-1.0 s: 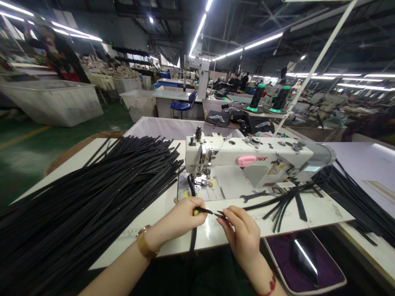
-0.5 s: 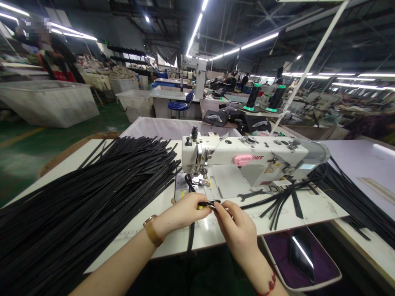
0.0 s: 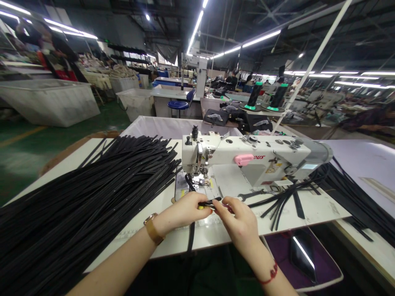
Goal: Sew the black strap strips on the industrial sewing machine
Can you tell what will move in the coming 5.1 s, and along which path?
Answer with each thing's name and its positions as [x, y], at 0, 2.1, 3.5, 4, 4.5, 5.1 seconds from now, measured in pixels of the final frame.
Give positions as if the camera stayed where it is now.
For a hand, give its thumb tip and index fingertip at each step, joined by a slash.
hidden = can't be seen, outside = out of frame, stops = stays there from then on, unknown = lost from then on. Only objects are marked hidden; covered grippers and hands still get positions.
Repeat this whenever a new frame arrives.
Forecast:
black strap strip: [191, 188] [196, 227] [197, 224] [196, 223] [194, 218] [193, 209]
thread snips: [217, 203] hidden hidden hidden hidden [204, 274]
left hand: [211, 210]/[208, 214] [189, 199]/[193, 189] stops

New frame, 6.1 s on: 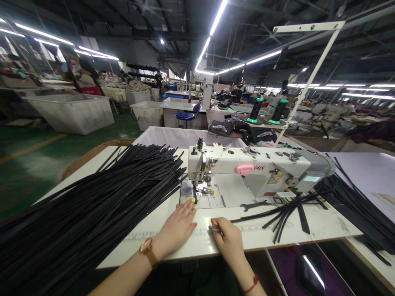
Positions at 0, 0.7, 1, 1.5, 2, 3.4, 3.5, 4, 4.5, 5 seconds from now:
black strap strip: hidden hidden hidden hidden hidden [195, 240] [187, 227] [197, 223] stops
thread snips: [217, 229] [219, 227] [217, 228] [217, 228] [217, 229] [201, 257] [195, 227] [201, 206] [200, 200] [200, 200]
left hand: [194, 226]/[199, 213] [191, 202]/[196, 196] [191, 202]/[196, 196] [191, 202]/[196, 194] [191, 202]/[195, 194] [186, 199]/[191, 195] [184, 196]/[190, 194] [184, 196]/[190, 193] [189, 201]/[195, 196] [189, 202]/[196, 195]
right hand: [215, 225]/[213, 228] [217, 223]/[214, 228] [216, 223]/[213, 227] [215, 223]/[212, 228] [215, 224]/[211, 228] [182, 245]/[169, 244] [183, 227]/[174, 227] [194, 208]/[192, 206] [194, 203]/[191, 202] [195, 203]/[191, 203]

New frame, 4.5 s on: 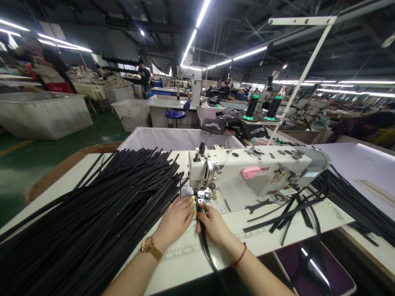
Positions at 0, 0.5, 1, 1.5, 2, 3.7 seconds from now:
black strap strip: [203, 234] [203, 236] [203, 237] [202, 234] [201, 231] [199, 209]
thread snips: [205, 209] [204, 209] [204, 208] [204, 208] [203, 208] [195, 221]
left hand: [192, 211]/[198, 204] [192, 213]/[198, 204] [193, 212]/[198, 203] [192, 211]/[198, 202] [193, 212]/[198, 203] [175, 191]/[170, 195]
right hand: [199, 213]/[195, 213] [200, 214]/[195, 214] [200, 214]/[195, 214] [199, 213]/[195, 214] [200, 212]/[195, 212] [195, 212]/[195, 222]

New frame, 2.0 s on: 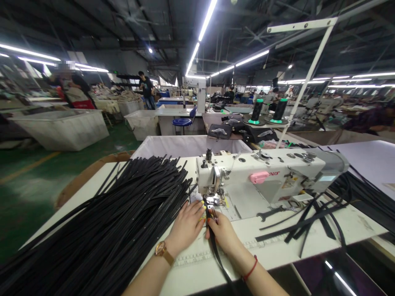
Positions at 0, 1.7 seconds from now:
black strap strip: [212, 239] [209, 216]
thread snips: [213, 215] [206, 228]
left hand: [203, 219]/[208, 209] [185, 198]/[180, 202]
right hand: [210, 219]/[205, 219] [205, 219]/[205, 229]

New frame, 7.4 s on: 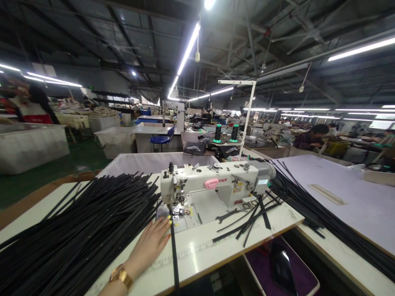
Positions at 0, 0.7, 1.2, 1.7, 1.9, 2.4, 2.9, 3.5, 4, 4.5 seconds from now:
black strap strip: [174, 251] [175, 255] [175, 258] [173, 242] [172, 233] [171, 219] [170, 211] [167, 203] [167, 205] [168, 208]
left hand: [169, 234]/[173, 222] [169, 234]/[172, 222] [168, 234]/[173, 221] [168, 233]/[172, 221] [168, 233]/[173, 221] [168, 233]/[172, 221] [168, 231]/[173, 218] [165, 207]/[168, 208] unknown

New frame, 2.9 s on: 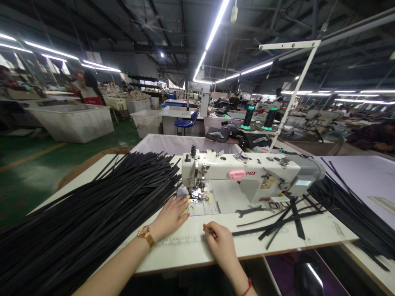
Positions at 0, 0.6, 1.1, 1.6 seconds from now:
black strap strip: [189, 196] [186, 187] [187, 189] [188, 191]
left hand: [187, 214]/[192, 202] [185, 190]/[187, 192] unknown

